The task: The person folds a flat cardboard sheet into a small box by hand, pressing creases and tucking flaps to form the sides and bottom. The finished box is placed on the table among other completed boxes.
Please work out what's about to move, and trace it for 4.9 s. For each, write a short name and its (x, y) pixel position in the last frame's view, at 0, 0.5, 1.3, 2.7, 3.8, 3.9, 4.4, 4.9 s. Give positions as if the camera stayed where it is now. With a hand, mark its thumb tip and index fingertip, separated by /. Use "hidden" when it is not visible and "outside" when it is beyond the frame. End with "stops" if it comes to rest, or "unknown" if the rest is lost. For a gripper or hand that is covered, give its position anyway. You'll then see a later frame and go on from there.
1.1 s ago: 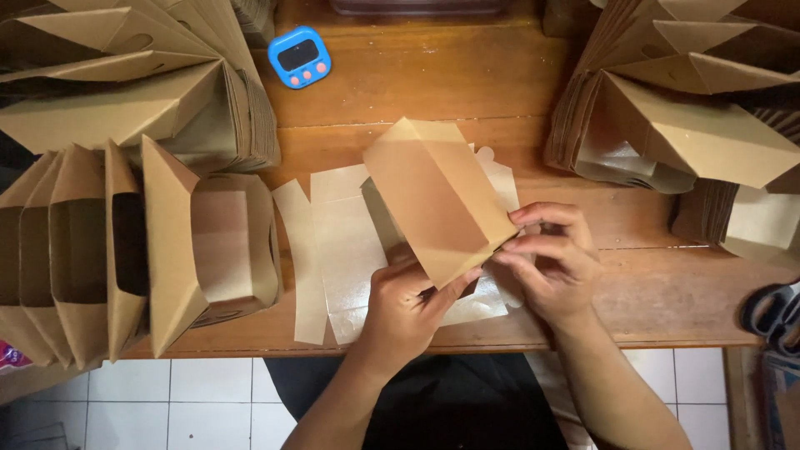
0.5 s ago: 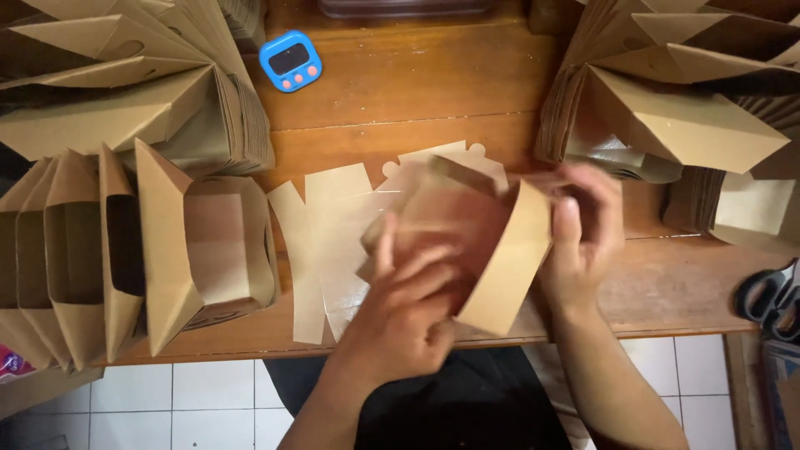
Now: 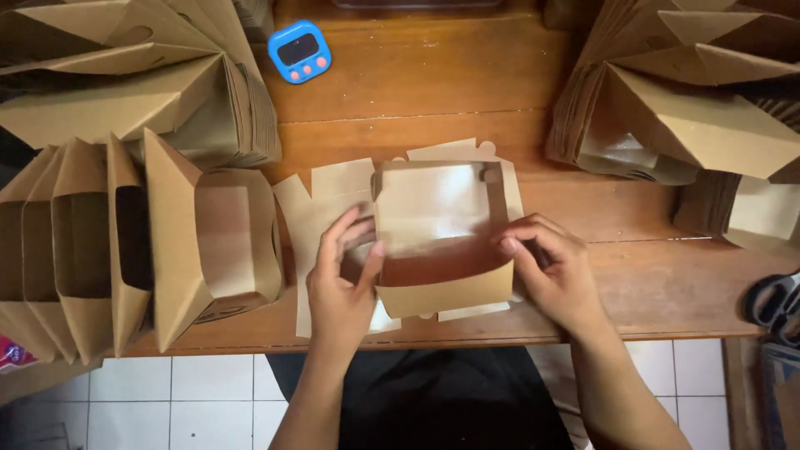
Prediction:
brown cardboard box with hinged lid: (441, 238) (455, 239) (501, 198) (498, 196) (497, 225) (490, 223) (459, 266) (453, 267)
left hand: (382, 246)/(353, 208) (396, 223)/(378, 197) (460, 212)/(463, 195) (461, 227)/(463, 218) (461, 258)/(447, 217) (451, 248)/(436, 211) (371, 228)/(348, 176) (373, 218)/(371, 183)
right hand: (501, 240)/(496, 238) (438, 224)/(435, 210) (485, 215)/(499, 215) (485, 225)/(494, 210) (453, 257)/(460, 258) (453, 249)/(464, 251) (532, 234)/(535, 223) (518, 201)/(508, 179)

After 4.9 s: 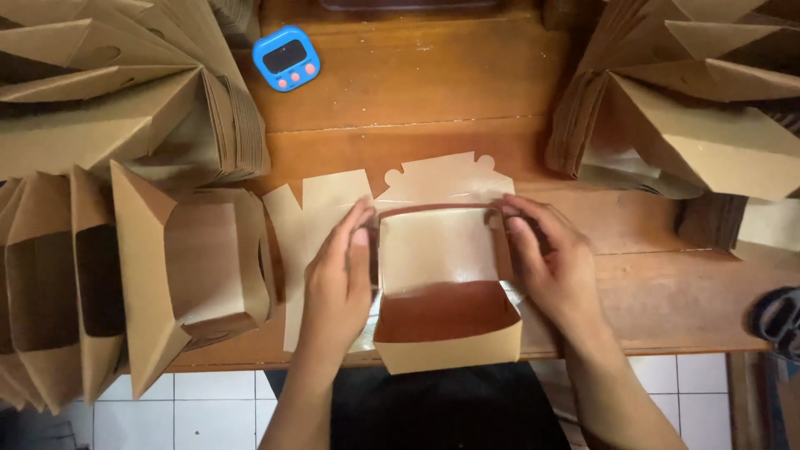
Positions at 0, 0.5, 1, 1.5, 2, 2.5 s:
brown cardboard box with hinged lid: (446, 288) (450, 283) (450, 284) (451, 289) (454, 293) (477, 289)
left hand: (363, 238)/(361, 200) (393, 260)/(402, 213) (400, 260)/(396, 224) (408, 255)/(406, 197) (419, 256)/(401, 214) (372, 286)/(417, 260)
right hand: (514, 217)/(503, 195) (471, 253)/(461, 212) (468, 239)/(468, 211) (462, 230)/(445, 191) (473, 240)/(482, 182) (556, 297)/(541, 283)

